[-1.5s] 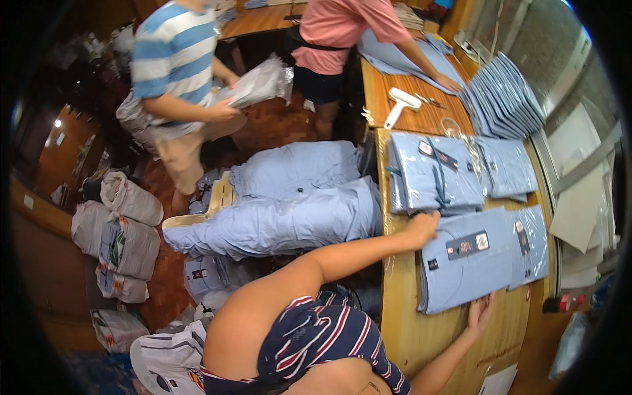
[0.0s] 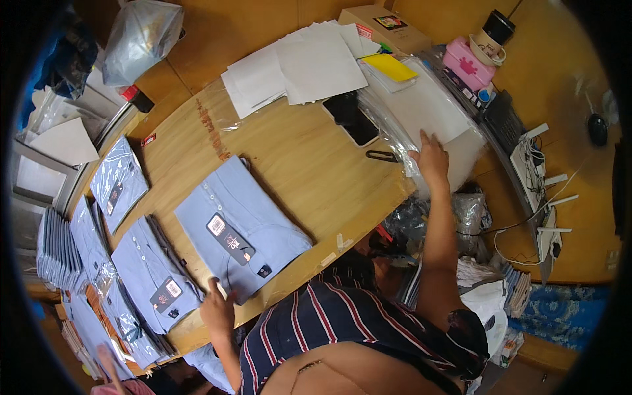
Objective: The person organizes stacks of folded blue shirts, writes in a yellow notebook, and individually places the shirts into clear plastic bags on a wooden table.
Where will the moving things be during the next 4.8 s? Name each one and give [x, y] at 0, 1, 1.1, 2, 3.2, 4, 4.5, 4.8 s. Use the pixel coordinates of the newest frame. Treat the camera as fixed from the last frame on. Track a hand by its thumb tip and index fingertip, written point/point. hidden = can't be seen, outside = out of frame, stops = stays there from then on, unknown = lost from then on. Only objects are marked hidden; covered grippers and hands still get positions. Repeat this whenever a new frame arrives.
clear plastic bag: [430, 123] [302, 168] [301, 166] [303, 160] [318, 177] [312, 169] [322, 174] [355, 211]
white paper sheet: [427, 107] [291, 161] [292, 160] [298, 150] hidden hidden [310, 163] [349, 207]
left hand: [236, 295]/[217, 283] [285, 238]/[284, 232] [294, 216]/[293, 211] [359, 216]/[366, 179] unknown
right hand: [419, 142]/[426, 135] [322, 199]/[317, 190] [365, 170]/[360, 158] [378, 181]/[379, 179] [375, 230]/[378, 207] [357, 210]/[358, 207] [391, 237]/[388, 233] [406, 238]/[404, 234]

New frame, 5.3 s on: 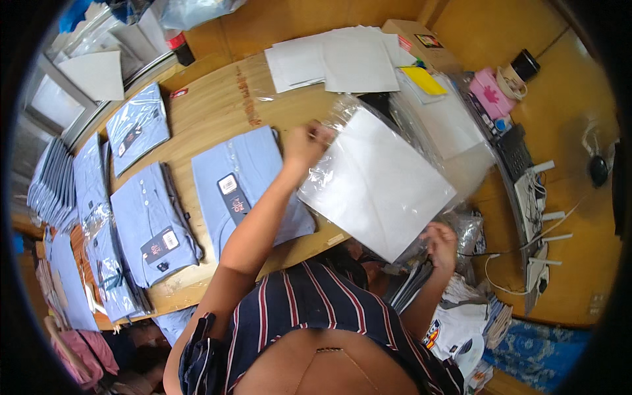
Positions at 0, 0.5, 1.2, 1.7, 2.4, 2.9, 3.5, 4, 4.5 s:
clear plastic bag: [370, 178] [282, 196] [298, 209] [277, 204] [256, 213] [261, 210] [212, 110] [190, 76] [226, 107]
white paper sheet: [377, 183] [283, 192] [323, 198] [325, 175] [343, 57] stops
left hand: [327, 132]/[321, 133] [214, 189]/[205, 191] [209, 223]/[191, 218] [220, 224]/[191, 204] [267, 152]/[268, 141] [277, 133]/[274, 121] [164, 79]/[172, 65] [136, 120]/[134, 122] [195, 151]/[196, 151]
right hand: [431, 227]/[429, 224] [354, 170]/[346, 162] [368, 174]/[367, 169] [369, 139]/[365, 133] [330, 194]/[331, 177] [325, 193]/[327, 192] [301, 114]/[301, 143] [249, 74]/[236, 67] [276, 121]/[272, 119]

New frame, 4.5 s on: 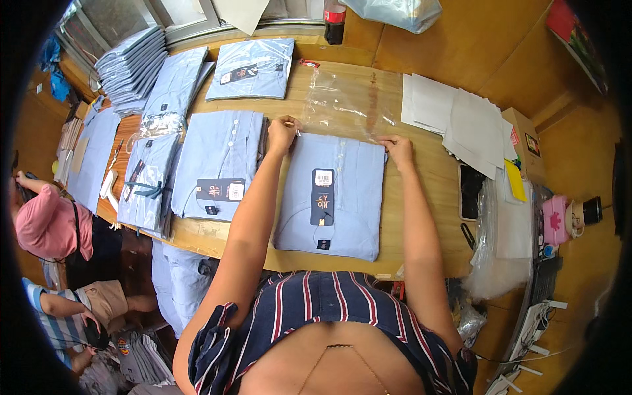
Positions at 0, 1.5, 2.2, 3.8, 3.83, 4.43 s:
folded blue shirt: [333, 196] [339, 222] [350, 182] [383, 213] [383, 203] [364, 189]
clear plastic bag: [346, 104] [339, 218] [350, 185] [384, 201] [384, 192] [363, 192]
left hand: [296, 124]/[296, 125] [279, 251]/[279, 251] [317, 243]/[317, 246] [407, 94]/[388, 81] [401, 89]/[382, 78] [316, 225]/[317, 224]
right hand: [382, 142]/[379, 138] [382, 270]/[385, 268] [387, 250]/[389, 242] [499, 150]/[491, 146] [498, 144]/[489, 141] [401, 239]/[396, 237]

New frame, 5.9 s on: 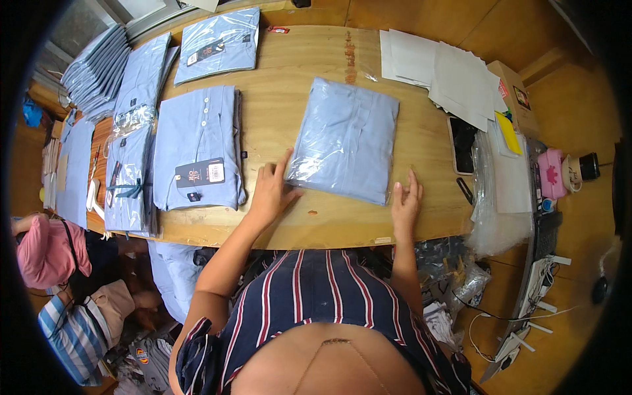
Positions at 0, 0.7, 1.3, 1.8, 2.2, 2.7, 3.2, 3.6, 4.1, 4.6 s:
folded blue shirt: [346, 141] [394, 144] [349, 169] [346, 142] [347, 166] [346, 156] [330, 94] [320, 87] [319, 90] [327, 121]
clear plastic bag: [346, 141] [394, 144] [349, 169] [346, 142] [347, 166] [346, 156] [330, 94] [320, 87] [319, 90] [327, 121]
left hand: [296, 184]/[292, 150] [316, 133]/[308, 124] [352, 151]/[345, 127] [350, 153]/[342, 133] [350, 149]/[341, 127] [349, 150]/[344, 126] [354, 156]/[349, 137] [358, 153]/[350, 134] [356, 158]/[351, 136] [349, 156]/[342, 140]
right hand: [385, 186]/[405, 169] [442, 153]/[471, 126] [363, 129]/[367, 118] [359, 136]/[361, 121] [362, 135]/[366, 112] [353, 138]/[356, 120] [357, 139]/[361, 127] [356, 130]/[363, 119] [345, 129]/[355, 114] [350, 138]/[355, 130]

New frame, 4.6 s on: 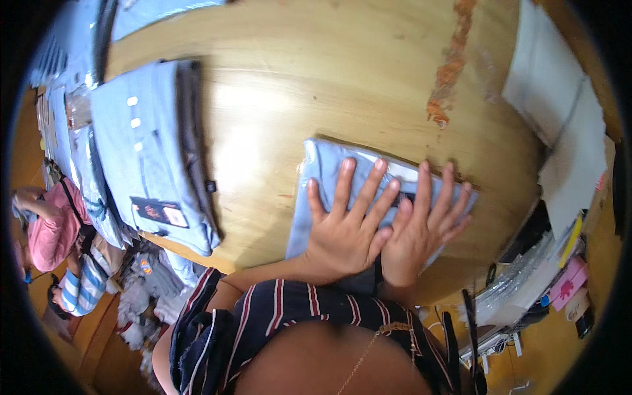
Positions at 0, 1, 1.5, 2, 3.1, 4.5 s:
folded blue shirt: [370, 212] outside outside stops
clear plastic bag: [370, 212] outside outside stops
folded blue shirt: [150, 153] [187, 107] [183, 122] [163, 142] [350, 205] [346, 271]
clear plastic bag: hidden hidden hidden hidden [527, 287] [467, 209]
white paper sheet: hidden hidden hidden hidden [535, 318] [489, 235]
left hand: [388, 226]/[390, 183] [148, 188]/[134, 183] [151, 182]/[134, 185] [138, 185]/[121, 176] [327, 261]/[337, 247] [428, 234]/[461, 217]
right hand: [404, 196]/[420, 168] outside [176, 85]/[185, 77] [166, 223]/[166, 175] [508, 293]/[516, 293] [467, 267]/[482, 258]

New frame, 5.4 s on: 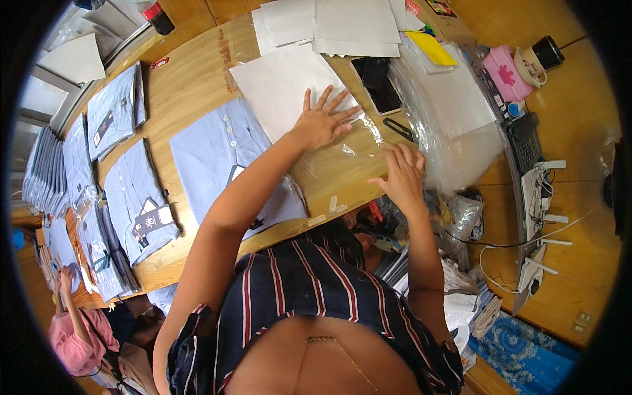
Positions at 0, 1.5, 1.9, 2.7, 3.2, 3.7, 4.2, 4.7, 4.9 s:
clear plastic bag: [314, 118] [350, 173] [263, 151] [219, 203] [228, 189] [116, 117] [95, 77] [186, 71] [197, 69]
white paper sheet: [294, 94] [358, 178] [359, 155] [317, 20] stops
left hand: [349, 127]/[356, 107] [319, 111]/[313, 106] [215, 107]/[212, 101] [250, 139]/[245, 125] [253, 109]/[270, 101] [68, 126]/[71, 74] unknown
right hand: [373, 176]/[380, 155] [402, 217]/[407, 204] [416, 178]/[415, 168] [304, 208]/[304, 190] [317, 198]/[317, 170] [216, 74]/[180, 71] [170, 20]/[149, 18] [256, 71]/[251, 69] [262, 85]/[259, 80]

